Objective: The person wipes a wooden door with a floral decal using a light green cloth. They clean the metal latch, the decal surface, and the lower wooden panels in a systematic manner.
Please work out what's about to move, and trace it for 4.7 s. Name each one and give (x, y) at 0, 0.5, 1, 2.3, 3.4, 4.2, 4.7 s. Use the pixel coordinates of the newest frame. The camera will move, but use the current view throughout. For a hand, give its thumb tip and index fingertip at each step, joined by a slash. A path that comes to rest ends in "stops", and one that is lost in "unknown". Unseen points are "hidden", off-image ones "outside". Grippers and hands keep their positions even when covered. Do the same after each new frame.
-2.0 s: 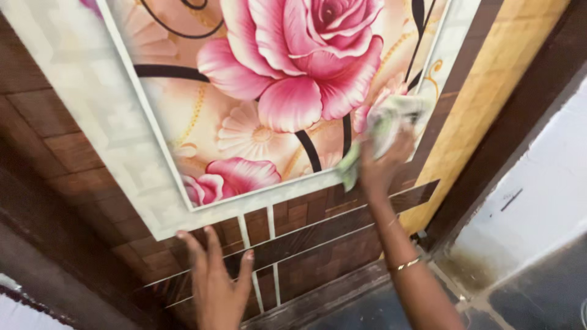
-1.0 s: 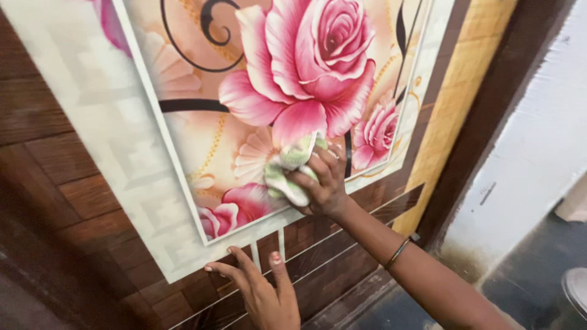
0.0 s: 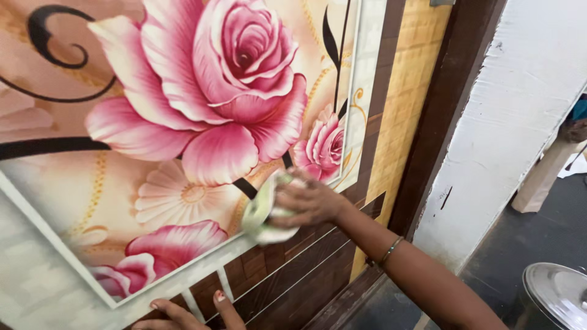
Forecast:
light green and white cloth: (271, 209) (320, 198) (256, 262) (197, 325) outside outside outside
left hand: (226, 285)/(155, 302) (240, 277)/(167, 286) (249, 301)/(183, 312) outside/(188, 321) outside outside outside
right hand: (272, 211)/(267, 215) (299, 227)/(320, 193) (264, 286)/(253, 262) (252, 285)/(264, 248) (244, 297)/(249, 248) (253, 282)/(259, 247) (257, 282)/(258, 256)

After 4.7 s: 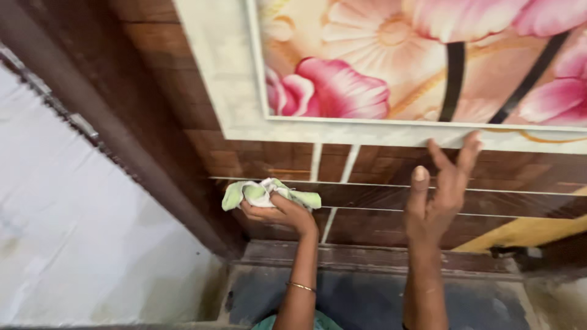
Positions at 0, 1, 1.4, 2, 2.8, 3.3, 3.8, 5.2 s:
light green and white cloth: (266, 194) (412, 182) (417, 169) (495, 148) (490, 151) (534, 186) (403, 181) (336, 175)
left hand: (271, 194)/(244, 198) (393, 208)/(413, 192) (364, 189)/(370, 163) (381, 167)/(345, 142) (384, 188)/(353, 157) (387, 195)/(348, 159) (387, 193)/(342, 159) (345, 207)/(293, 157)
right hand: (419, 167)/(431, 144) (392, 212)/(411, 200) (387, 185)/(417, 164) (460, 164)/(507, 140) (451, 169)/(501, 142) (513, 175)/(565, 187) (380, 190)/(414, 180) (282, 203)/(307, 182)

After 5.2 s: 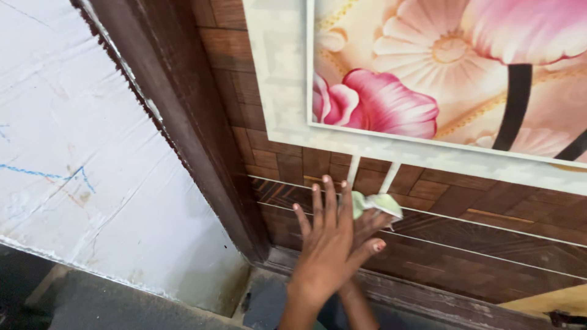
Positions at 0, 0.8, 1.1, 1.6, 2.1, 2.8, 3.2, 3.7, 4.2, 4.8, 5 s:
light green and white cloth: (374, 207) (289, 221) (373, 232) (517, 256) (542, 255) (559, 268) outside outside outside (541, 224) (578, 232)
left hand: (386, 243)/(339, 184) (353, 219)/(330, 170) (403, 234)/(370, 174) (444, 244)/(407, 174) (522, 301)/(506, 223) (509, 297)/(501, 229) (498, 290)/(493, 228) (495, 294)/(492, 230) (500, 295)/(493, 229) (494, 288)/(465, 220) (461, 275)/(425, 212)
right hand: (315, 225)/(343, 209) (290, 240)/(301, 214) (357, 247)/(382, 227) (494, 258)/(556, 260) (504, 254)/(574, 248) (527, 263)/outside outside outside outside (502, 230)/(560, 219) (553, 224)/outside

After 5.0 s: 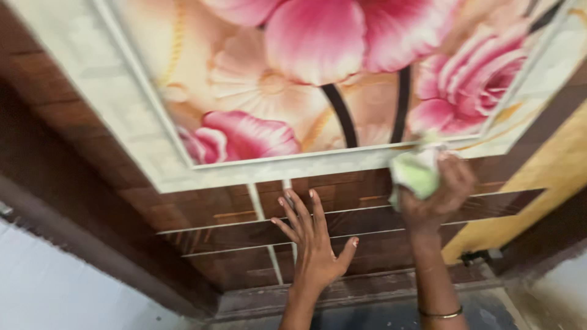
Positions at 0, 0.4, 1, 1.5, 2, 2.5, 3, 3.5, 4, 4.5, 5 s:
light green and white cloth: (417, 171) (386, 159) (205, 174) (112, 213) (201, 212) (378, 175) (456, 160) (501, 157) (520, 160) (512, 157) (524, 164)
left hand: (357, 238)/(309, 193) (246, 217)/(193, 198) (194, 246)/(134, 208) outside (162, 255)/(135, 230) (309, 240)/(288, 202) (375, 231)/(352, 186) (381, 232)/(355, 189) stops
right hand: (402, 171)/(441, 159) (365, 174)/(410, 143) (200, 189)/(204, 170) (109, 244)/(82, 213) (204, 232)/(190, 208) (367, 203)/(378, 170) (417, 173)/(468, 149) (470, 167)/(519, 149) (486, 169)/(542, 152) (482, 174)/(529, 148) (488, 172)/(541, 149)

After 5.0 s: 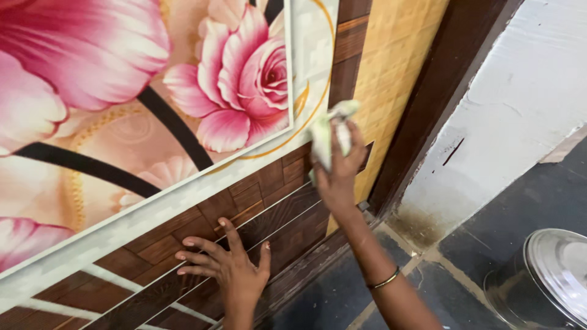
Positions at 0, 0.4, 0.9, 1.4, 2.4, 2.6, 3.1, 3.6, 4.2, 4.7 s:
light green and white cloth: (330, 136) (350, 106) (372, 130) (337, 103) (370, 144) (353, 151) (290, 201) (318, 174) (236, 226) (278, 181)
left hand: (268, 243)/(223, 220) (266, 241)/(217, 224) (269, 245)/(223, 216) (268, 246)/(221, 220) (265, 245)/(217, 220) (267, 247)/(220, 220) (266, 249)/(218, 223) (271, 253)/(226, 219) (245, 264)/(201, 233) (214, 264)/(153, 252)
right hand: (314, 152)/(332, 121) (334, 131)/(351, 93) (360, 129)/(386, 112) (329, 134)/(342, 89) (364, 145)/(381, 133) (341, 159)/(364, 146) (276, 220)/(286, 200) (302, 189)/(322, 169) (226, 251)/(228, 227) (270, 203)/(277, 175)

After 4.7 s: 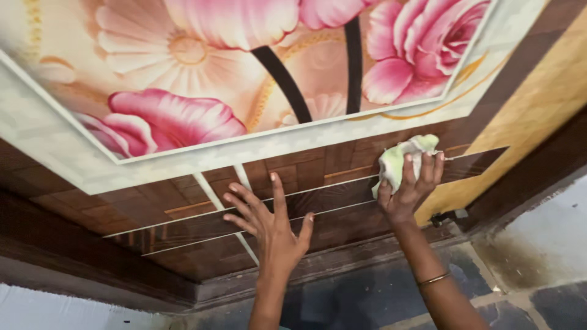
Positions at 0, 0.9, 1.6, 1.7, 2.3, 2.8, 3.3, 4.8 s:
light green and white cloth: (405, 161) (318, 209) (313, 211) (310, 209) (181, 229) (167, 247) (226, 262) (250, 247)
left hand: (313, 212)/(273, 176) (320, 233)/(269, 184) (307, 255)/(272, 192) (303, 262)/(272, 195) (252, 279)/(217, 219) (90, 290)/(75, 240) (101, 280)/(79, 229) (179, 243)/(101, 223)
right hand: (385, 180)/(408, 155) (302, 227)/(303, 216) (300, 223)/(298, 215) (292, 221)/(295, 217) (190, 247)/(182, 223) (140, 286)/(127, 256) (222, 282)/(204, 272) (244, 259)/(236, 251)

